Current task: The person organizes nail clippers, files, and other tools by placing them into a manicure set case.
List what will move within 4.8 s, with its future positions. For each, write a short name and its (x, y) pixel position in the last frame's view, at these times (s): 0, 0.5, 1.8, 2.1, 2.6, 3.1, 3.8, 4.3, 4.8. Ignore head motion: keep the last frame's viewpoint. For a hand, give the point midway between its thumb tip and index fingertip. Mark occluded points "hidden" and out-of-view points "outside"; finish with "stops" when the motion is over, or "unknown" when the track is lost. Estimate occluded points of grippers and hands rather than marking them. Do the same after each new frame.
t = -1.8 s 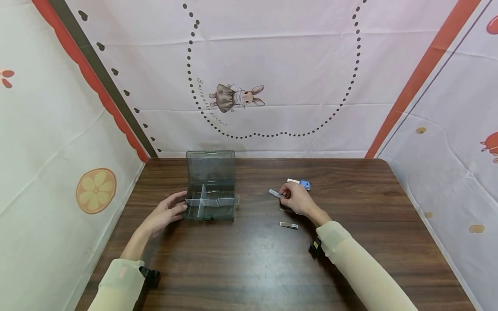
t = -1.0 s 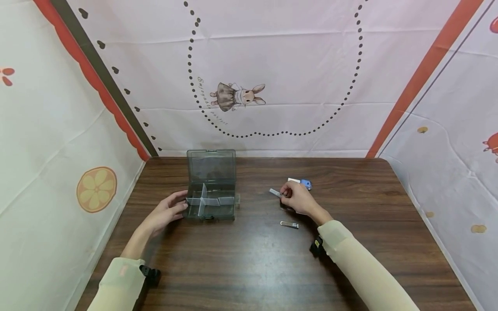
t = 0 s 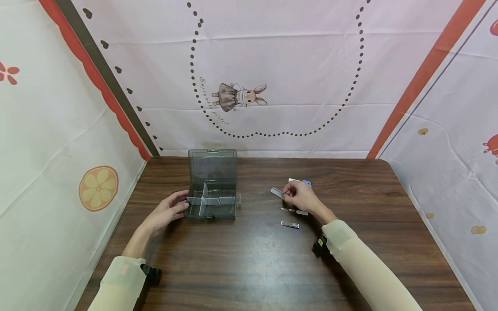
clear plastic nail file sleeve: (280, 194) (280, 193) (252, 186) (242, 188) (231, 187) (221, 186) (216, 192) (217, 193) hidden
right hand: (282, 196) (280, 196) (252, 189) (243, 191) (231, 190) (222, 189) (215, 194) (215, 193) (220, 191)

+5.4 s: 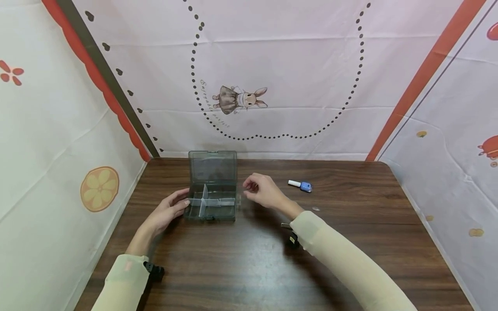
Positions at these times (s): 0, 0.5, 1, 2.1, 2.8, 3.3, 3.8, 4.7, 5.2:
right hand: (241, 191) (260, 192) (274, 194) (279, 202) stops

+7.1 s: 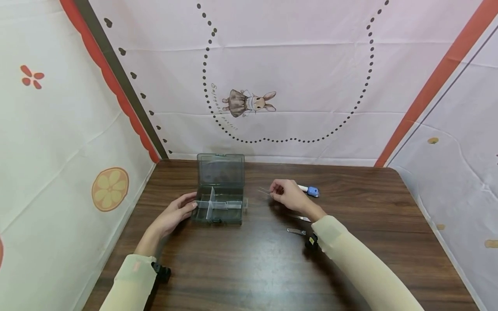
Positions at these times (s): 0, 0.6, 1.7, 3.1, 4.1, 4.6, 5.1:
translucent glass nail file: (267, 192) (256, 190) (229, 191) hidden hidden hidden hidden
right hand: (268, 194) (257, 193) (229, 194) (224, 197) (250, 194) (271, 199) (288, 204)

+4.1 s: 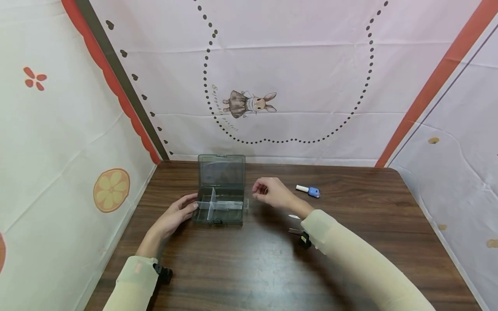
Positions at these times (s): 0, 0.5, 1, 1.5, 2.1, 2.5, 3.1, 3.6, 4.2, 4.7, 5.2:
right hand: (251, 195) (272, 199) (289, 205) (294, 208) (303, 220) stops

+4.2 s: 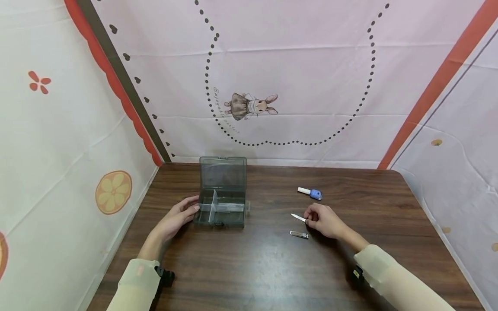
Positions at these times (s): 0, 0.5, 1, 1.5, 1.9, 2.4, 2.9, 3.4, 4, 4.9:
pointed metal nail file: (303, 219) (303, 219) (303, 219) (302, 219) (295, 213) (277, 205) (263, 201) (250, 195) (239, 196) (229, 198)
right hand: (305, 222) (305, 222) (305, 222) (304, 221) (296, 215) (277, 207) (261, 201) (250, 198) (238, 198) (227, 200)

